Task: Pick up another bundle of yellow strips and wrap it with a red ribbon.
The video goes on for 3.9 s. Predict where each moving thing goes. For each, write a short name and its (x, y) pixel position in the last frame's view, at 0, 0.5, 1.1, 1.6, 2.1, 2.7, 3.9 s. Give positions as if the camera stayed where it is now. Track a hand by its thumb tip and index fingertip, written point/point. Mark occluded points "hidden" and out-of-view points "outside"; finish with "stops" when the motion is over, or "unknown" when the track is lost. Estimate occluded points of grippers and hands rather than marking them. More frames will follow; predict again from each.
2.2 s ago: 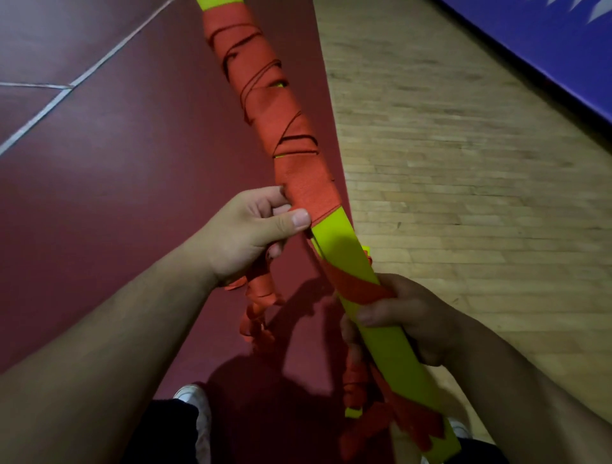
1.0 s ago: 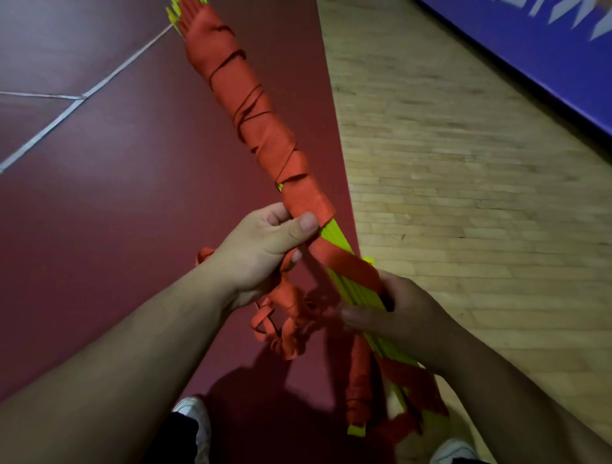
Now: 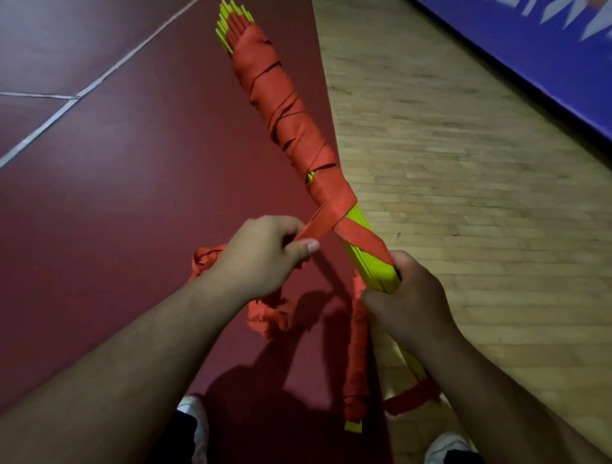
bundle of yellow strips: (333, 199) (374, 123) hidden hidden hidden hidden hidden
red ribbon: (316, 228) (345, 165) hidden hidden hidden hidden hidden
left hand: (316, 240)/(298, 254) (347, 190)/(320, 203) unknown
right hand: (362, 289)/(368, 266) (439, 264)/(442, 219) unknown

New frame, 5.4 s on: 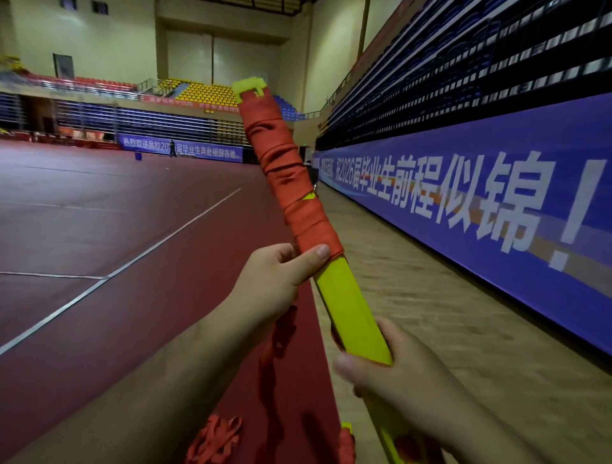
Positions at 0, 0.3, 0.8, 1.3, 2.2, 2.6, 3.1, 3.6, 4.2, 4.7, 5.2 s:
bundle of yellow strips: (327, 263) (326, 272) (314, 281) (306, 264) (312, 260) (301, 278) (305, 290) (304, 296) (305, 289) (309, 349) (313, 359)
red ribbon: (316, 247) (315, 262) (299, 281) (294, 273) (291, 275) (289, 281) (288, 293) (288, 293) (300, 307) (306, 369) (305, 377)
left hand: (328, 246)/(322, 270) (317, 265)/(315, 277) (305, 292)/(320, 283) (308, 275)/(314, 272) (301, 275)/(294, 287) (289, 284)/(298, 290) (293, 297)/(302, 288) (294, 293)/(295, 302) (311, 310)/(312, 301) (315, 376)/(295, 383) (307, 383)/(296, 391)
right hand: (331, 364)/(341, 329) (329, 386)/(334, 354) (356, 415)/(318, 375) (332, 353)/(345, 321) (345, 354)/(330, 334) (345, 353)/(314, 374) (322, 383)/(323, 343) (335, 401)/(313, 375) (331, 388)/(340, 368) (342, 429)/(354, 411) (335, 426)/(343, 408)

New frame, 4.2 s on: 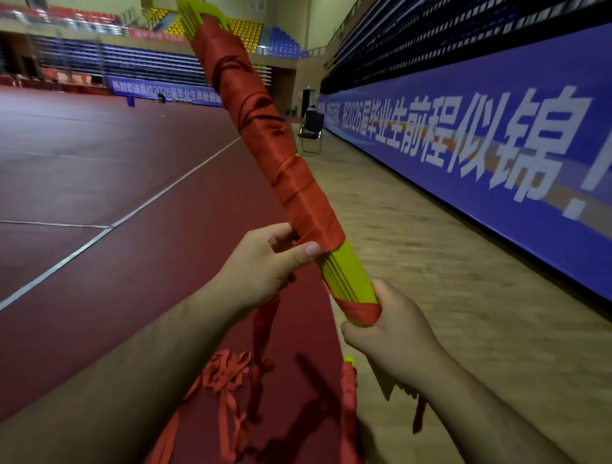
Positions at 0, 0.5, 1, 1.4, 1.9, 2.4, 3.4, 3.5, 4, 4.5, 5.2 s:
bundle of yellow strips: (314, 222) (316, 290) (319, 300) (325, 296) (331, 266) outside (370, 214) (353, 244) (317, 305) stops
red ribbon: (308, 241) (313, 308) (311, 316) (315, 316) (319, 282) outside (344, 218) (330, 252) (309, 306) (318, 311) (317, 313)
left hand: (321, 243)/(322, 236) (322, 315)/(302, 321) (314, 322)/(303, 329) (319, 322)/(318, 335) (325, 286)/(313, 298) outside/(379, 7) (336, 223)/(343, 248) (323, 254)/(333, 271) (312, 297)/(317, 316) (319, 312)/(317, 311) (323, 310)/(328, 322)
right hand: (341, 325)/(351, 305) (349, 363)/(361, 347) (341, 360)/(349, 344) (349, 363)/(359, 351) (368, 356)/(375, 341) (403, 118)/(413, 98) (353, 302)/(349, 283) (346, 332)/(337, 311) (336, 360)/(306, 369) (324, 359)/(337, 347) (333, 359)/(319, 359)

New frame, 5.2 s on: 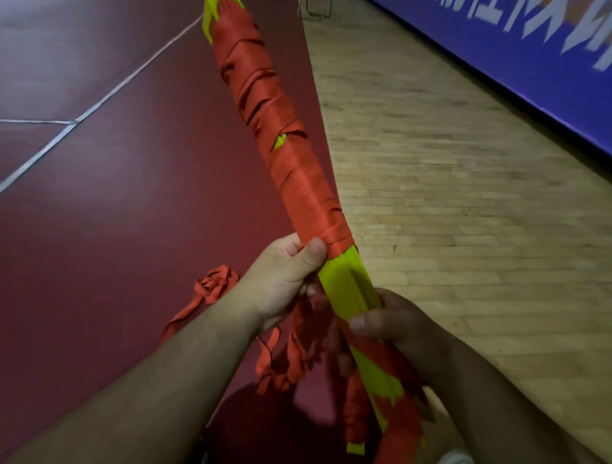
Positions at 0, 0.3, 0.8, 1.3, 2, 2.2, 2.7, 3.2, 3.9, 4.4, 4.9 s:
bundle of yellow strips: (320, 225) (306, 212) (327, 222) (314, 235) (309, 211) (318, 227) (309, 230) (297, 223) (334, 220) (320, 223) (322, 228)
red ribbon: (320, 244) (310, 236) (322, 246) (317, 259) (315, 238) (323, 245) (319, 251) (314, 246) (336, 246) (327, 254) (322, 250)
left hand: (332, 243)/(340, 257) (327, 235)/(324, 248) (317, 238)/(336, 259) (306, 249)/(345, 242) (325, 240)/(323, 246) (327, 240)/(323, 262) (334, 244)/(331, 263) (327, 245)/(318, 263) (341, 248)/(352, 241) (330, 250)/(330, 272) (326, 240)/(319, 265)
right hand: (349, 326)/(324, 317) (316, 317)/(338, 297) (337, 323)/(335, 321) (361, 342)/(329, 337) (338, 334)/(351, 307) (347, 353)/(346, 331) (339, 342)/(339, 313) (334, 346)/(358, 310) (364, 345)/(360, 327) (373, 380)/(349, 360) (360, 339)/(344, 328)

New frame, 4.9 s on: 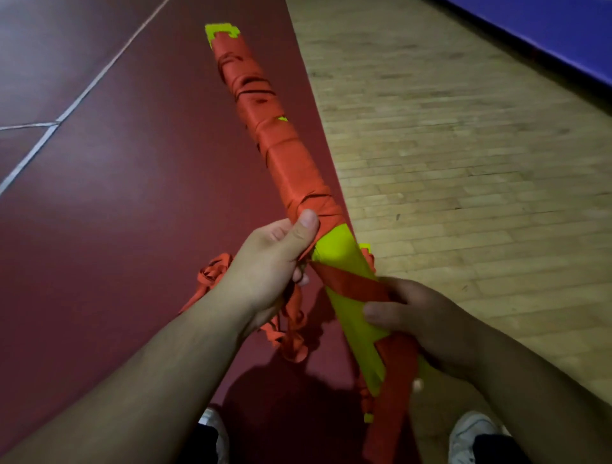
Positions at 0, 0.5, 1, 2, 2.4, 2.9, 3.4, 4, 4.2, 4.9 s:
bundle of yellow strips: (308, 201) (295, 183) (318, 200) (296, 188) (285, 190) (294, 206) (269, 181) (326, 177) (321, 178) (295, 202)
red ribbon: (311, 225) (318, 223) (330, 231) (315, 240) (308, 247) (314, 244) (325, 239) (332, 236) (330, 238) (314, 252)
left hand: (313, 213)/(310, 242) (336, 221)/(329, 233) (341, 234)/(342, 254) (319, 236)/(328, 251) (306, 246)/(341, 228) (320, 243)/(330, 240) (341, 238)/(333, 246) (321, 235)/(326, 238) (326, 240)/(328, 263) (319, 241)/(349, 232)
right hand: (360, 318)/(344, 306) (346, 316)/(362, 284) (367, 335)/(340, 328) (352, 325)/(355, 293) (362, 346)/(335, 316) (366, 324)/(335, 311) (344, 302)/(374, 268) (354, 309)/(361, 294) (352, 313)/(355, 295) (356, 341)/(339, 332)

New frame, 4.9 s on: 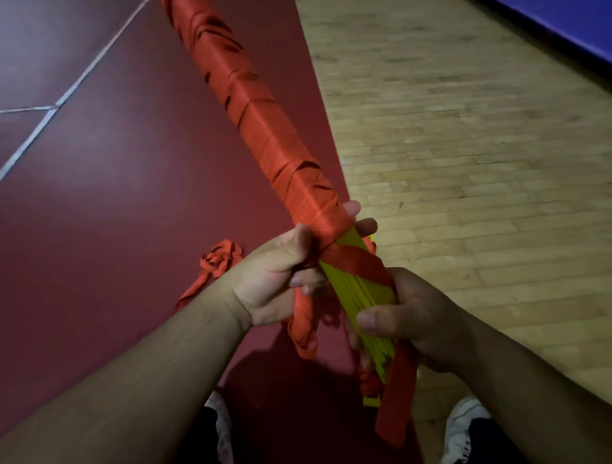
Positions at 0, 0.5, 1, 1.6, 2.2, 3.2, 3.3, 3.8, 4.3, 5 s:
bundle of yellow strips: (296, 182) (290, 169) (310, 166) (322, 169) (299, 187) (301, 167) (305, 168) (303, 166) (289, 167) (319, 155)
red ribbon: (316, 234) (318, 217) (332, 222) (326, 220) (318, 236) (324, 230) (322, 231) (322, 225) (325, 225) (328, 225)
left hand: (321, 221)/(352, 215) (320, 211)/(326, 225) (334, 222)/(345, 227) (321, 216)/(338, 237) (329, 221)/(343, 236) (322, 218)/(349, 228) (323, 217)/(344, 220) (329, 212)/(331, 220) (324, 214)/(322, 241) (317, 216)/(314, 240)
right hand: (357, 322)/(340, 314) (356, 276)/(357, 259) (344, 305)/(357, 293) (346, 298)/(339, 289) (360, 310)/(328, 309) (355, 307)/(354, 287) (352, 309)/(353, 290) (358, 319)/(337, 313) (330, 288)/(355, 274) (352, 268)/(368, 261)

